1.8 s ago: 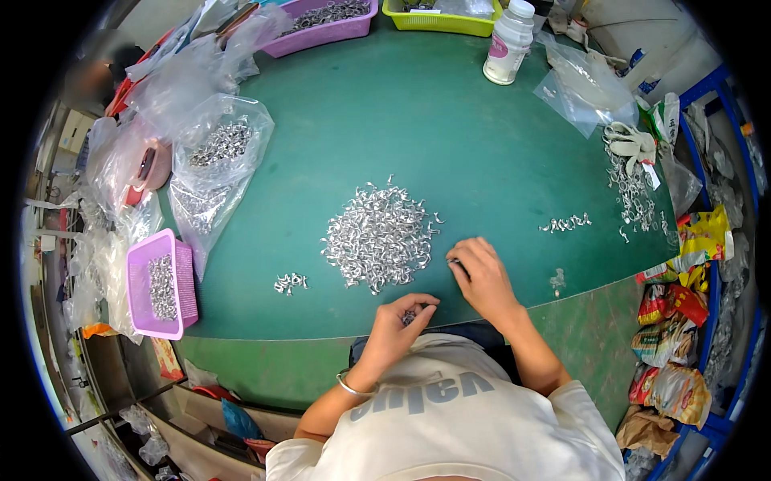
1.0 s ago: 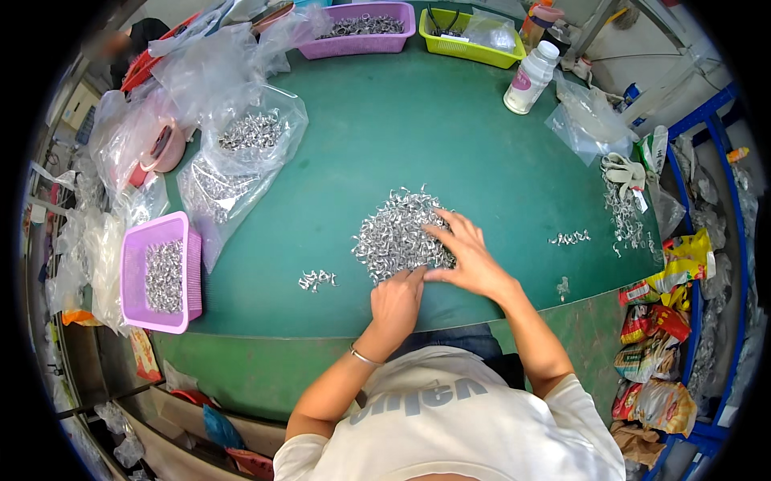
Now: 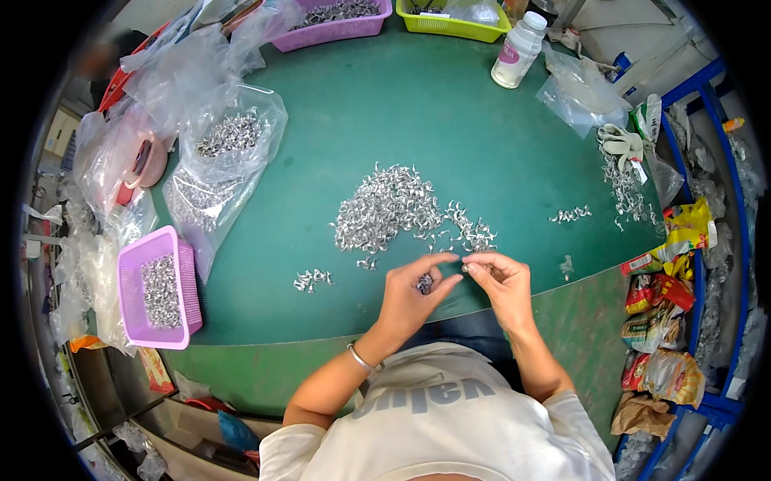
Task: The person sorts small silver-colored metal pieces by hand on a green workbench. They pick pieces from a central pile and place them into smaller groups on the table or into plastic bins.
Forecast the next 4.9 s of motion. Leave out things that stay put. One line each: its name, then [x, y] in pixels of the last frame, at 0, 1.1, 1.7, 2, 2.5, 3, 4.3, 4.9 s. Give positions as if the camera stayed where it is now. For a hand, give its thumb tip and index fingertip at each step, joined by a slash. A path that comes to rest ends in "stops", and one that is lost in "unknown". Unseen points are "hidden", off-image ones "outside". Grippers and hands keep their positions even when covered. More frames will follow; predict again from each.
handful of silver metal pieces: [425, 284] [436, 302] [441, 296] [439, 289] [443, 303] [444, 299] [445, 299] [447, 309]
small silver metal piece: hidden hidden [488, 242] [472, 276] [477, 287] hidden hidden hidden
left hand: [453, 280]/[453, 261] [443, 285]/[448, 287] [456, 274]/[466, 272] [463, 280]/[467, 276] [474, 296]/[472, 291] [451, 280]/[455, 287] [475, 296]/[477, 290] [479, 305]/[481, 295]
right hand: [469, 266]/[465, 258] [507, 237]/[507, 226] [490, 249]/[488, 246] [481, 279]/[474, 271] [482, 286]/[473, 284] [497, 238]/[495, 227] [487, 293]/[485, 278] [488, 297]/[479, 282]

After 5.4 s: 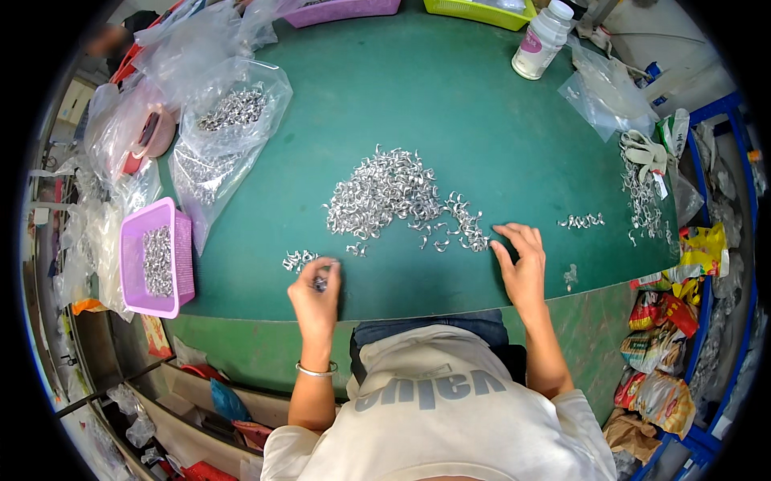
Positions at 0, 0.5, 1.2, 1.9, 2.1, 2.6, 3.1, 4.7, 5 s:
handful of silver metal pieces: [320, 283] [315, 288] [397, 278] [406, 289] [404, 289] [312, 284] [376, 290] [315, 293] [396, 290]
small silver metal piece: hidden hidden [433, 264] [444, 285] [442, 285] [332, 262] hidden hidden hidden
small silver metal piece: hidden hidden hidden hidden hidden hidden hidden [431, 263] [429, 279]
left hand: [335, 266]/[334, 264] [330, 267]/[328, 258] [425, 274]/[425, 259] [435, 287]/[438, 280] [435, 288]/[435, 280] [329, 269]/[325, 265] [398, 278]/[409, 277] [330, 272]/[334, 268] [421, 283]/[429, 280]
right hand: [495, 244]/[501, 229] [480, 240]/[483, 233] [442, 266]/[443, 259] [448, 294]/[446, 281] [449, 293]/[446, 282] [462, 241]/[461, 228] [444, 274]/[442, 269] [437, 269]/[436, 261] [431, 288]/[428, 279]

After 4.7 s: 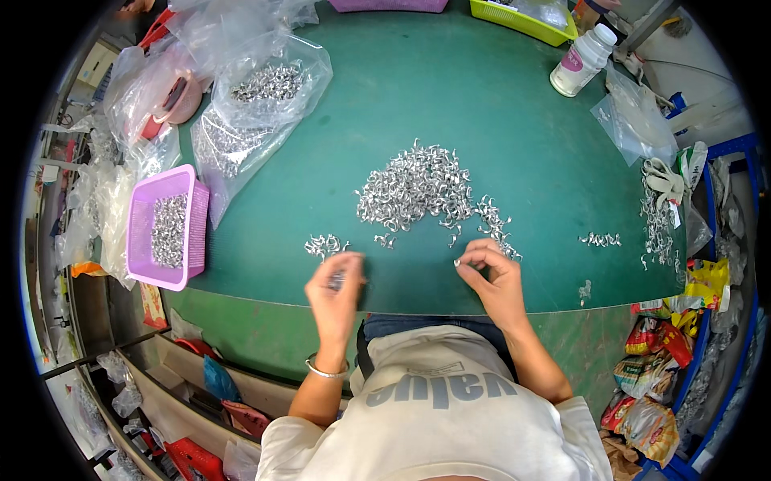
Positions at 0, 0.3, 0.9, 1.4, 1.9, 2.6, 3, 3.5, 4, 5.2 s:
handful of silver metal pieces: [336, 280] [422, 286] [421, 296] [423, 297] [425, 297] [407, 261] [402, 268] [433, 293] [433, 294] [425, 287]
small silver metal piece: [457, 262] [456, 278] [463, 288] [466, 291] [467, 293] [443, 2] hidden hidden hidden hidden
left hand: [354, 260]/[358, 257] [448, 281]/[455, 279] [455, 288]/[455, 284] [453, 288]/[464, 296] [456, 295]/[456, 296] [431, 251]/[437, 250] [427, 256]/[435, 256] [445, 265]/[456, 267] [444, 263]/[457, 267] [460, 277]/[456, 264]
right hand: [462, 269]/[462, 261] [457, 287]/[455, 278] [465, 292]/[465, 281] [465, 295]/[469, 284] [468, 298]/[469, 287] [455, 24]/[448, 25] [466, 182]/[463, 170] [492, 215]/[500, 199] [470, 199]/[474, 188] [468, 265]/[463, 254]

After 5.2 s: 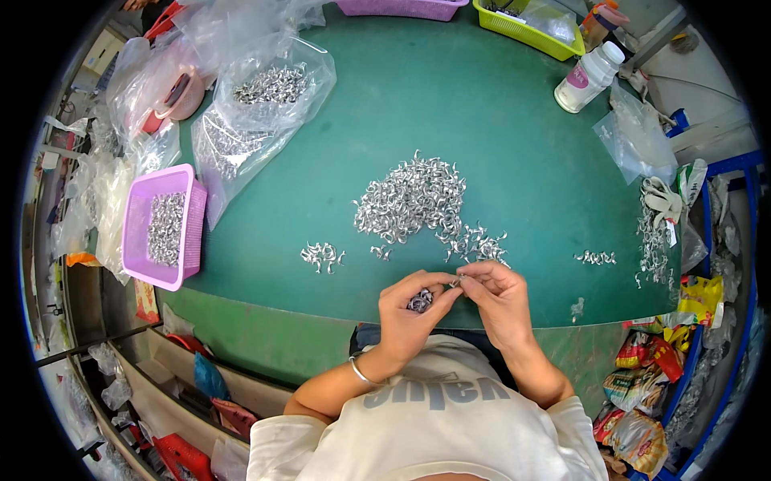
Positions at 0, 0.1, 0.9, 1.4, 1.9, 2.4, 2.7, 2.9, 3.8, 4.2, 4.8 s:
handful of silver metal pieces: [419, 301] [418, 303] [423, 307] [419, 302] [422, 288] [421, 298] [423, 296] [423, 310] [419, 313] [433, 302] [451, 288]
left hand: [455, 292]/[452, 279] [455, 293]/[452, 282] [432, 283]/[443, 293] [440, 279]/[451, 282] [451, 283]/[457, 275] [453, 293]/[452, 292] [446, 297]/[446, 298] [425, 297]/[421, 299] [433, 290]/[445, 291] [446, 269]/[455, 272] [489, 259]/[473, 257]
right hand: [463, 280]/[458, 269] [464, 284]/[460, 274] [479, 241]/[480, 232] [472, 235]/[474, 225] [464, 279]/[465, 268] [466, 297]/[464, 280] [459, 303]/[459, 287] [467, 265]/[475, 247] [464, 268]/[465, 259] [470, 252]/[471, 237] [486, 253]/[479, 240]

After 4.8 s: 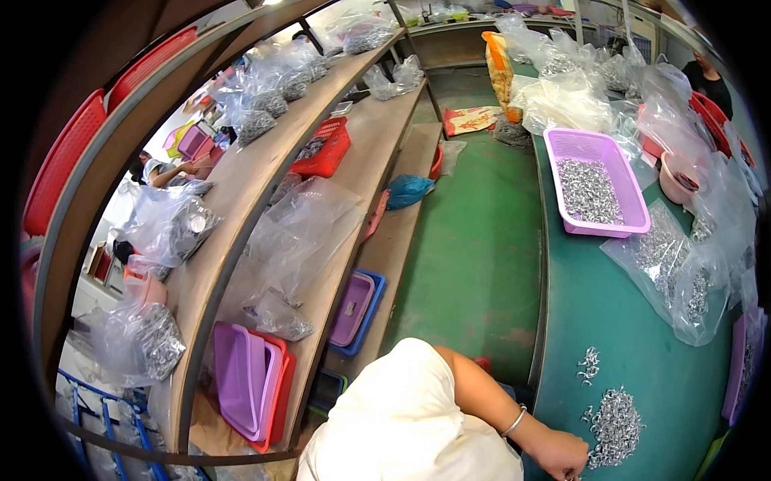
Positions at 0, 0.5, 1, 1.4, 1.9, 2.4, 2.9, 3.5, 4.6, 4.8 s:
handful of silver metal pieces: [558, 468] [566, 478] [550, 470] [546, 465] [540, 452] [557, 450] [571, 447] [566, 448] hidden hidden
left hand: outside/[561, 476] outside outside outside [553, 460]/[549, 465] [564, 449]/[556, 459] [570, 470]/[571, 465] [566, 462]/[566, 460] [570, 444]/[565, 454] [565, 444]/[562, 453]
right hand: outside/[577, 480] outside outside outside outside/[565, 480] [565, 465]/[570, 463] [573, 472]/[577, 467] [567, 473]/[568, 470] [560, 453]/[576, 453] [556, 454]/[574, 453]

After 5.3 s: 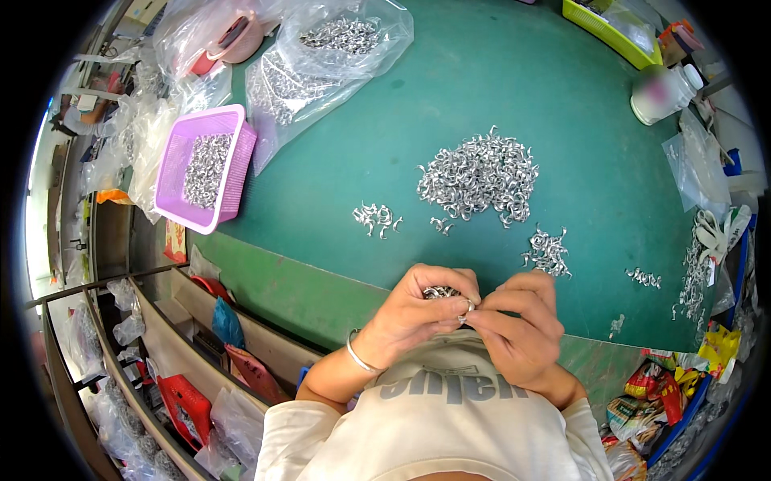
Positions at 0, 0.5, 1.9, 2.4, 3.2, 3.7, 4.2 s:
handful of silver metal pieces: [440, 292] hidden [446, 291] [450, 294] [460, 308] hidden hidden
small silver metal piece: [467, 310] [529, 114] hidden hidden hidden hidden hidden
left hand: [461, 304]/[473, 302] [457, 255]/[471, 250] [457, 260]/[469, 261] [467, 267]/[482, 266] [475, 272]/[490, 285] [477, 293]/[489, 302] [472, 295]/[481, 306]
right hand: [472, 321]/[474, 308] [534, 117]/[537, 113] [537, 237]/[541, 224] [520, 213]/[520, 201] [534, 245]/[531, 221] [514, 250]/[513, 236] [475, 236]/[472, 216]

